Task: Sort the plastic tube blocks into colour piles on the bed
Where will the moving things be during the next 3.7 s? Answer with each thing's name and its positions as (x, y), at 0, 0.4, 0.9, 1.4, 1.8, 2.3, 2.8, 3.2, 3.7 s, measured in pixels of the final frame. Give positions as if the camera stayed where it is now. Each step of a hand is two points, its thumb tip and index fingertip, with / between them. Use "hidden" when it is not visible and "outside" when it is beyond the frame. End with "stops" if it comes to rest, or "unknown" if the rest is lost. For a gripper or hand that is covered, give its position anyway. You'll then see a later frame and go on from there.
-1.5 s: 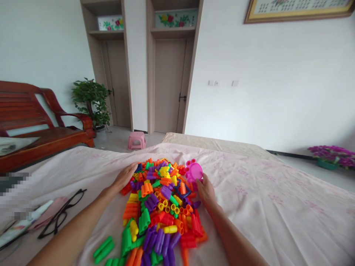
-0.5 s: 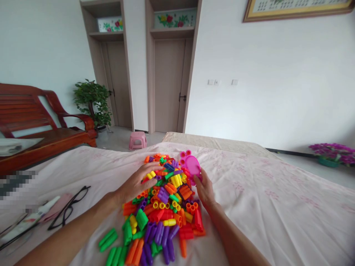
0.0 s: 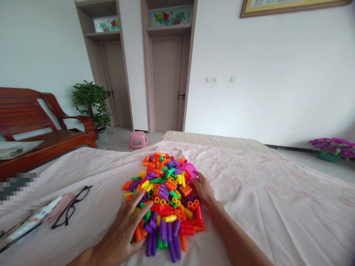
pink paw-shaped plastic toy: (190, 171) (188, 171) (186, 166) (185, 168) (184, 168) (186, 169) (184, 169) stops
pile of colourful plastic tube blocks: (164, 198) (163, 197) (158, 192) (158, 193) (153, 193) (150, 191) (149, 192) stops
left hand: (139, 229)/(151, 203) (152, 191)/(159, 174) (184, 230)/(194, 208) (169, 216)/(171, 204) (172, 202)/(178, 197) (196, 227)/(196, 217) (179, 198)/(181, 194) (158, 181)/(159, 180) (173, 196)/(174, 181)

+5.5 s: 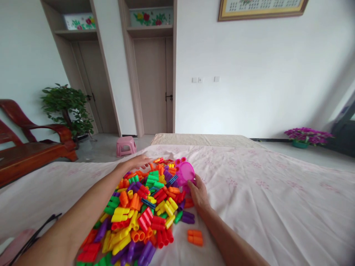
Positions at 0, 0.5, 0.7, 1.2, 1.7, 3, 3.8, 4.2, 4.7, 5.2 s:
pink paw-shaped plastic toy: hidden (187, 171) (187, 172) (203, 166) (194, 160) (184, 185) (175, 173) (183, 170) (178, 177) (178, 177)
pile of colourful plastic tube blocks: hidden (148, 206) (149, 207) (144, 216) (148, 213) (147, 219) (151, 220) (149, 219) (151, 217) (153, 218)

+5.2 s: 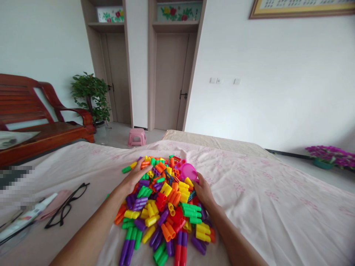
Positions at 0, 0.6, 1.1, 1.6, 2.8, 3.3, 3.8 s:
pink paw-shaped plastic toy: (188, 172) (191, 170) (194, 173) (194, 172) (193, 172) (202, 171) (198, 172)
pile of colourful plastic tube blocks: (164, 203) (164, 205) (158, 199) (158, 200) (149, 197) (142, 200) (145, 205)
left hand: (151, 165)/(148, 158) (175, 183)/(179, 171) (196, 255)/(203, 245) (166, 192)/(173, 191) (173, 202)/(173, 195) (123, 178)/(130, 169) (139, 180)/(143, 172)
right hand: (193, 180)/(192, 174) (195, 179)/(195, 171) (198, 180)/(197, 173) (198, 182)/(196, 176) (198, 182)/(198, 172) (205, 179)/(207, 171) (203, 180)/(203, 173)

